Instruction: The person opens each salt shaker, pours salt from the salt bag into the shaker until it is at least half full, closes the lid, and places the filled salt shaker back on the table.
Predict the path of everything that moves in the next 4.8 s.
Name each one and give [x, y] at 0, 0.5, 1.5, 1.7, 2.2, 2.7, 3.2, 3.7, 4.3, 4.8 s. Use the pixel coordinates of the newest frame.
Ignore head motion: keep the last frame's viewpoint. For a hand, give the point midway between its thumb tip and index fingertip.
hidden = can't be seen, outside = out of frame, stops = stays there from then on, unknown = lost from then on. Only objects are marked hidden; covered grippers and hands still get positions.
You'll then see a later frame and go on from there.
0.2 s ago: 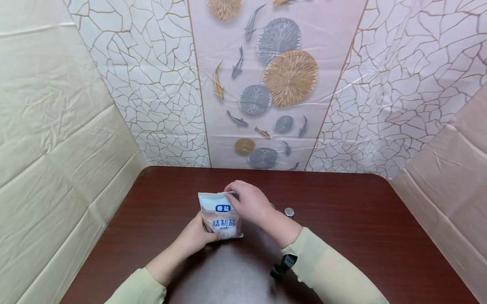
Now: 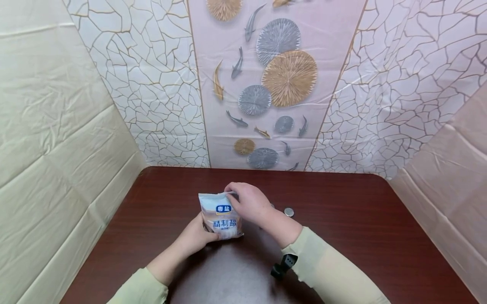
white and blue salt bag: [221, 216] [223, 215] [227, 215] [227, 214] [228, 211] [232, 205] [232, 203] [232, 201] [231, 197] [231, 195]
left hand: [225, 223] [226, 223] [231, 221] [232, 220] [231, 219] [231, 216] [232, 216] [232, 216] [228, 207] [224, 204]
right hand: [231, 194] [231, 193] [230, 195] [231, 195] [232, 192] [237, 187] [239, 185] [239, 183] [241, 181] [242, 180]

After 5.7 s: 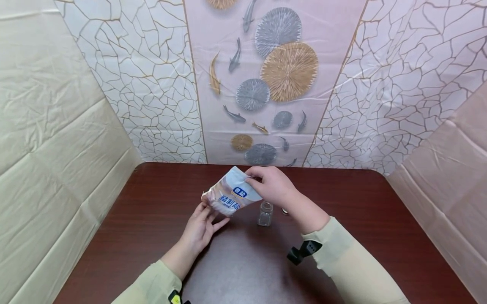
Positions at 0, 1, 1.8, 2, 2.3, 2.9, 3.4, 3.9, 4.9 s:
right hand: [249, 179] [257, 182] [259, 183] [259, 183] [260, 183] [263, 184] stops

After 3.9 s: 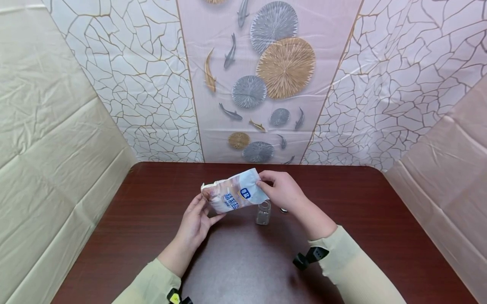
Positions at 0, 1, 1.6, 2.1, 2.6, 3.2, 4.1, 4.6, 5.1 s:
right hand: [260, 182] [262, 181] [265, 181] [267, 181] [268, 181] [269, 181] stops

